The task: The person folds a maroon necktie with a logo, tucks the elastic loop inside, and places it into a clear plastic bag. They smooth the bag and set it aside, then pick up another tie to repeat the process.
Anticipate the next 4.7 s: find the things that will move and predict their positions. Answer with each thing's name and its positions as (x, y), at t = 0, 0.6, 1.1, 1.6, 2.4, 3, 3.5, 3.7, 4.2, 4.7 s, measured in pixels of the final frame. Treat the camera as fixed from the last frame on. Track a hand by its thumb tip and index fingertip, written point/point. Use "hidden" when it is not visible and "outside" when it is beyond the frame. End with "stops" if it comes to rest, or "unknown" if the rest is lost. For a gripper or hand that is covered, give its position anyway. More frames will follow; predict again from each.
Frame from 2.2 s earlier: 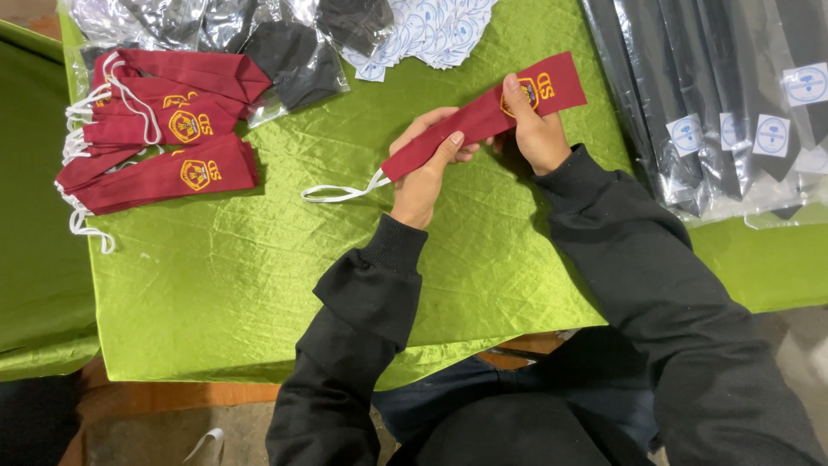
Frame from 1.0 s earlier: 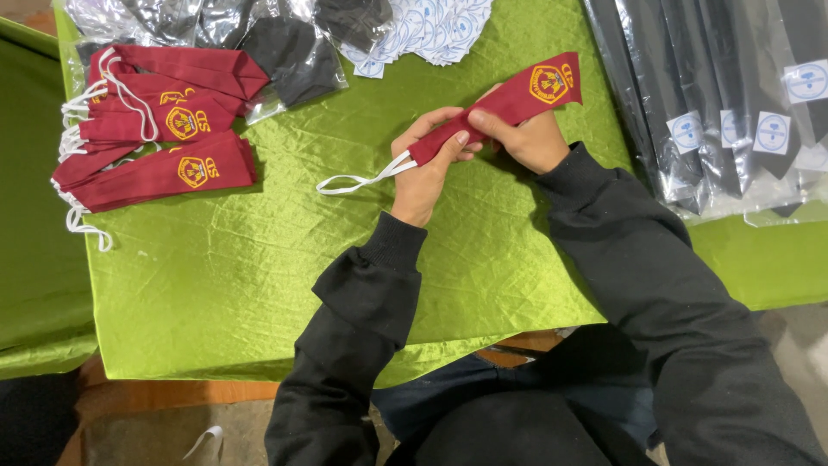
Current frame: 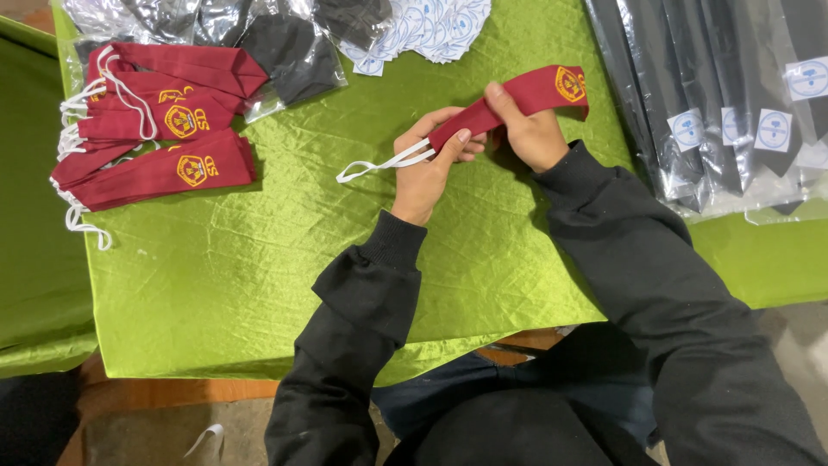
maroon necktie with gold logo and white elastic loop: (511, 98) (530, 89) (531, 100) (535, 105) (499, 101) (481, 83) (444, 99) (430, 111) (418, 91) (408, 111)
left hand: (471, 132)/(466, 109) (466, 130)/(468, 112) (446, 117)/(469, 119) (440, 119)/(478, 127) (374, 115)/(418, 122) (422, 117)/(387, 95) (431, 119)/(447, 110) (452, 130)/(451, 114) (458, 134)/(450, 113) (443, 126)/(445, 120)
right hand: (493, 88)/(488, 107) (494, 86)/(482, 112) (458, 126)/(463, 130) (455, 133)/(460, 127) (477, 107)/(476, 108) (496, 80)/(501, 114) (484, 126)/(448, 93) (475, 121)/(454, 81) (458, 128)/(462, 133) (461, 115)/(466, 152)

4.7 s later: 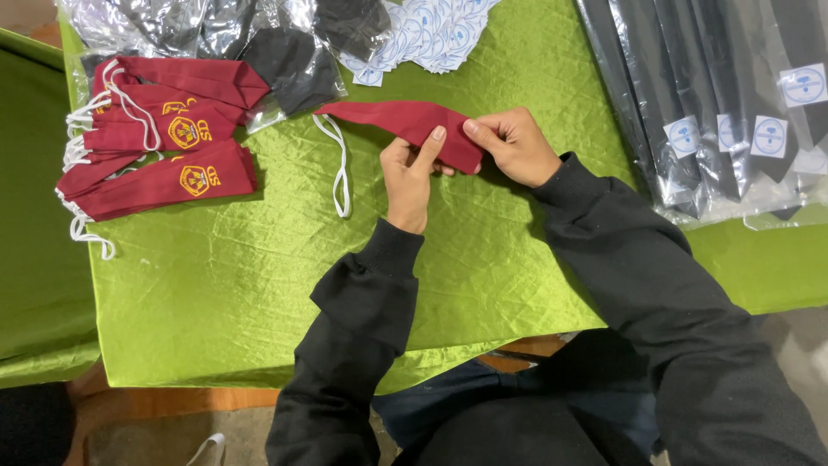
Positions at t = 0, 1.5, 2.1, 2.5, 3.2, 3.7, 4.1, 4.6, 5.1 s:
maroon necktie with gold logo and white elastic loop: (406, 119) (419, 139) (436, 143) (442, 138) (451, 134) (443, 129) (462, 141) (466, 133) (482, 124)
left hand: (441, 134)/(443, 128) (432, 131)/(415, 123) (455, 138)/(438, 128) (458, 138)/(441, 127) (455, 136)/(441, 131) (444, 132)/(428, 131) (466, 143)/(451, 136) (457, 139)/(448, 130) (457, 140)/(446, 126)
right hand: (459, 122)/(464, 159) (480, 108)/(480, 87) (482, 109)/(477, 127) (482, 101)/(479, 117) (472, 125)/(470, 127) (476, 114)/(460, 134) (490, 102)/(488, 115) (472, 117)/(468, 122) (477, 106)/(461, 118)

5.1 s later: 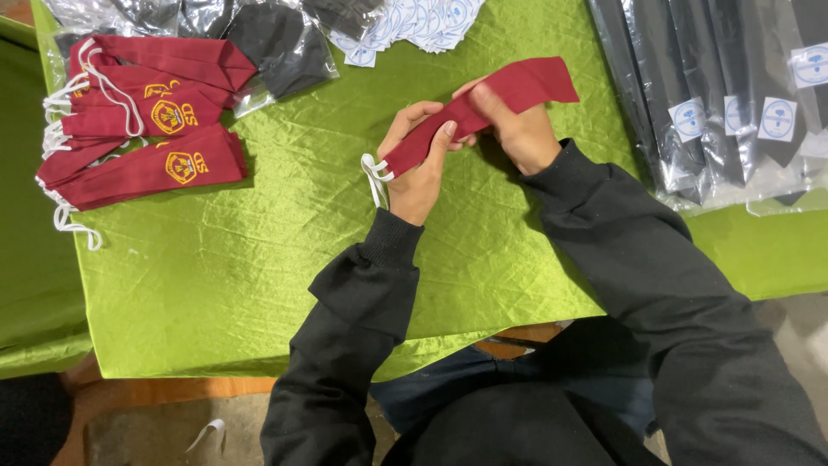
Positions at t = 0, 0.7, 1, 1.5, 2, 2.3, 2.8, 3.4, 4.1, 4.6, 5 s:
maroon necktie with gold logo and white elastic loop: (479, 106) (488, 102) (494, 98) (504, 96) (519, 86) (522, 75) (526, 60) (556, 39) (526, 20) (510, 57) (481, 114)
left hand: (452, 123)/(442, 108) (461, 127)/(450, 111) (462, 128)/(450, 110) (454, 128)/(452, 109) (459, 131)/(461, 102) (452, 127)/(459, 104) (445, 123)/(463, 110) (463, 133)/(479, 124) (445, 154)/(461, 95) (439, 155)/(463, 94) (459, 128)/(452, 137)
right hand: (474, 87)/(457, 100) (498, 72)/(487, 100) (506, 67)/(496, 95) (461, 109)/(455, 108) (454, 115)/(456, 114) (452, 115)/(444, 110) (492, 76)/(461, 108) (483, 79)/(466, 113) (491, 73)/(482, 105) (474, 133)/(504, 152) (507, 68)/(480, 65)

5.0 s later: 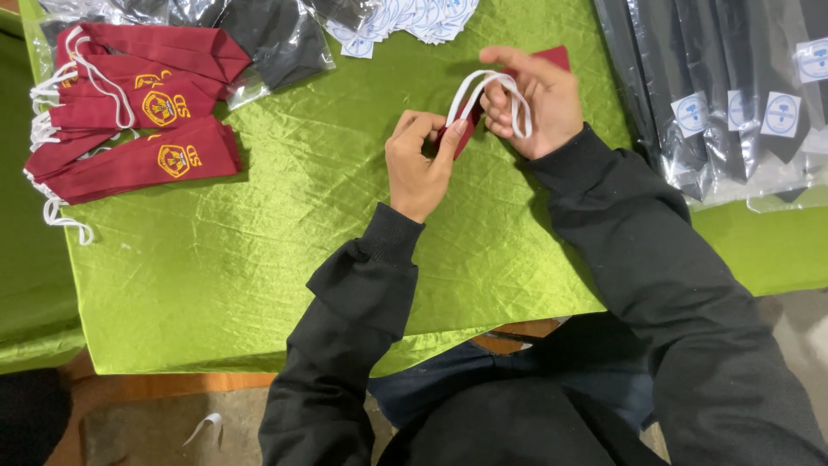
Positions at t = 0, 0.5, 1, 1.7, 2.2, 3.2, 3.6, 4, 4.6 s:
maroon necktie with gold logo and white elastic loop: (481, 109) (462, 134) (469, 138) (470, 136) (465, 140) (483, 134) (467, 131) (468, 131) (477, 141)
left hand: (459, 124)/(452, 132) (443, 120)/(442, 86) (460, 138)/(443, 79) (463, 155)/(447, 79) (452, 121)/(452, 105) (477, 138)/(481, 148) (461, 135)/(461, 156) (475, 137)/(461, 159) (486, 147)/(469, 146)
right hand: (509, 62)/(481, 58) (454, 110)/(452, 103) (456, 104)/(448, 124) (460, 99)/(460, 117) (457, 103)/(446, 103) (453, 118)/(443, 115) (460, 106)/(452, 108) (470, 87)/(463, 109) (455, 104)/(457, 110)

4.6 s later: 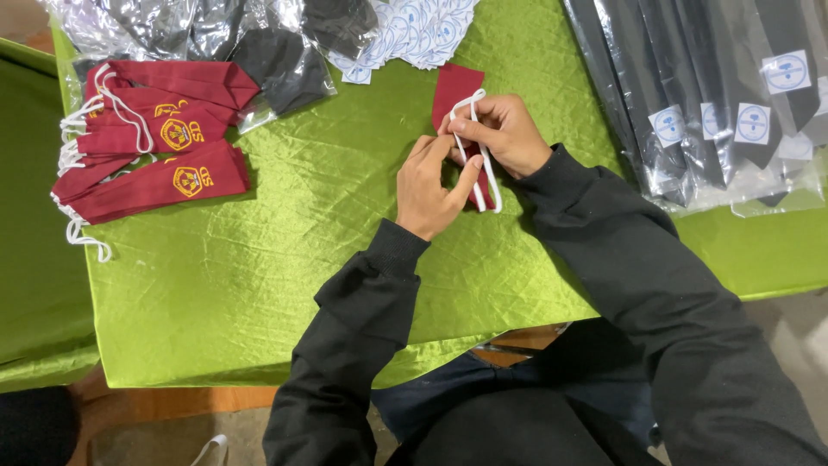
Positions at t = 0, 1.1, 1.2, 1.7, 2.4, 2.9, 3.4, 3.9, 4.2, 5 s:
maroon necktie with gold logo and white elastic loop: (468, 155) (449, 165) (451, 168) (452, 176) (418, 156) (449, 194) (458, 199) (455, 200) (478, 184) (486, 180)
left hand: (476, 161)/(461, 161) (441, 131)/(449, 142) (447, 134)/(451, 135) (392, 141)/(413, 122) (363, 124)/(425, 130) (465, 161)/(458, 171) (444, 146)/(445, 128) (442, 145)/(450, 143) (487, 185)/(491, 193) (473, 196)/(435, 240)
right hand: (447, 122)/(449, 128) (444, 124)/(430, 119) (442, 124)/(424, 114) (435, 167)/(428, 163) (449, 154)/(434, 122) (446, 146)/(436, 139) (438, 144)/(433, 149) (442, 145)/(439, 133) (473, 104)/(465, 106) (477, 88)/(475, 92)

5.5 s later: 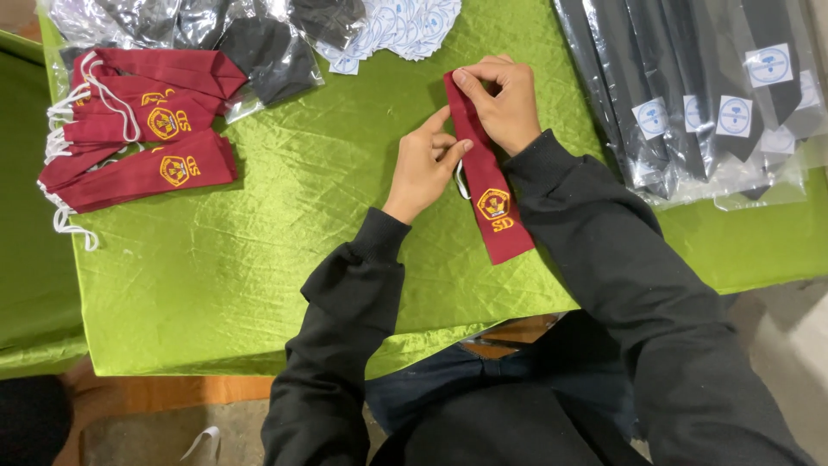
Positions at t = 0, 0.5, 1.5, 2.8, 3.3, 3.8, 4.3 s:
maroon necktie with gold logo and white elastic loop: (483, 168) (468, 143) (461, 161) stops
clear plastic bag: hidden hidden hidden hidden hidden outside (419, 19)
left hand: (469, 141)/(452, 106) (467, 144)/(435, 104) (455, 168)/(439, 188) (406, 74)/(413, 86) (413, 76)/(418, 89) (413, 73)/(419, 86) (407, 63)/(391, 37)
right hand: (455, 71)/(451, 80) (455, 46)/(457, 56) (444, 70)/(465, 82) (468, 39)/(475, 54) unknown

